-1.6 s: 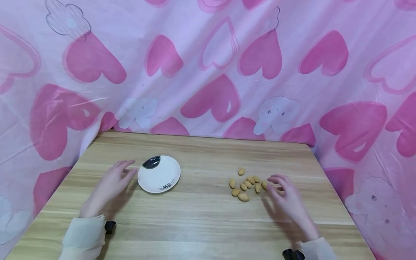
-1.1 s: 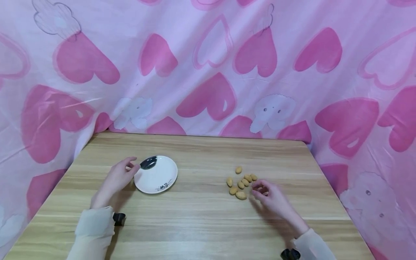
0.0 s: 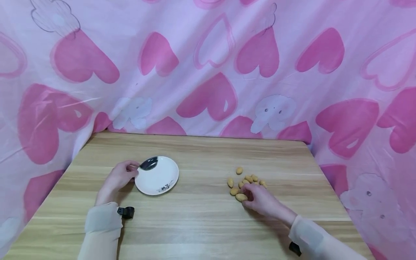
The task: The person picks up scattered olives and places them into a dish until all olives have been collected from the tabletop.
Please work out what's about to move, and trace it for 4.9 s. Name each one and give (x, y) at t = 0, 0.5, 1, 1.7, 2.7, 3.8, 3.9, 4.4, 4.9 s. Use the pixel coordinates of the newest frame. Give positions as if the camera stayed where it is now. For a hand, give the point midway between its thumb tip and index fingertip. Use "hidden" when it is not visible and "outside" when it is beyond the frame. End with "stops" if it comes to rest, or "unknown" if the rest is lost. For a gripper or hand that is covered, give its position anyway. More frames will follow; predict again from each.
yellow-brown olive: (241, 197) (232, 189) (197, 191) (153, 167) stops
right hand: (242, 201) (232, 194) (197, 196) (153, 172) (151, 170) (160, 161) (170, 160) (220, 167) (255, 171)

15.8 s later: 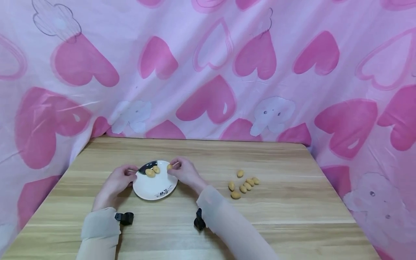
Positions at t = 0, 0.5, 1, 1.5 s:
yellow-brown olive: (170, 167) (164, 165) (161, 167) (162, 169)
right hand: (168, 169) (163, 168) (161, 168) (164, 159)

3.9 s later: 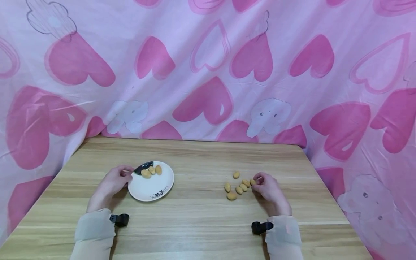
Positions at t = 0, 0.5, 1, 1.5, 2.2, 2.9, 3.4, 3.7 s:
yellow-brown olive: (253, 182) (253, 174) (237, 172) (211, 177) (178, 176) (164, 168) (163, 171) (164, 172)
right hand: (255, 185) (255, 177) (238, 175) (210, 181) (178, 178) (164, 171) stops

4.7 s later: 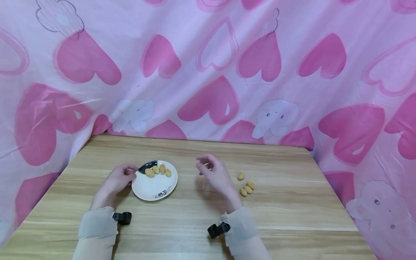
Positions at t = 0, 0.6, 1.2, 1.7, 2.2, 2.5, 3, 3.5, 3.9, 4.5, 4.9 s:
yellow-brown olive: (251, 185) (251, 185) (251, 185) (250, 184) (250, 183) (250, 178) (236, 176) (215, 180) (199, 180) (172, 179) (167, 178)
right hand: (197, 163) (247, 164) (252, 179) (251, 185) (252, 184) (251, 179) (236, 177) (216, 182) (198, 183) (171, 181) (167, 179)

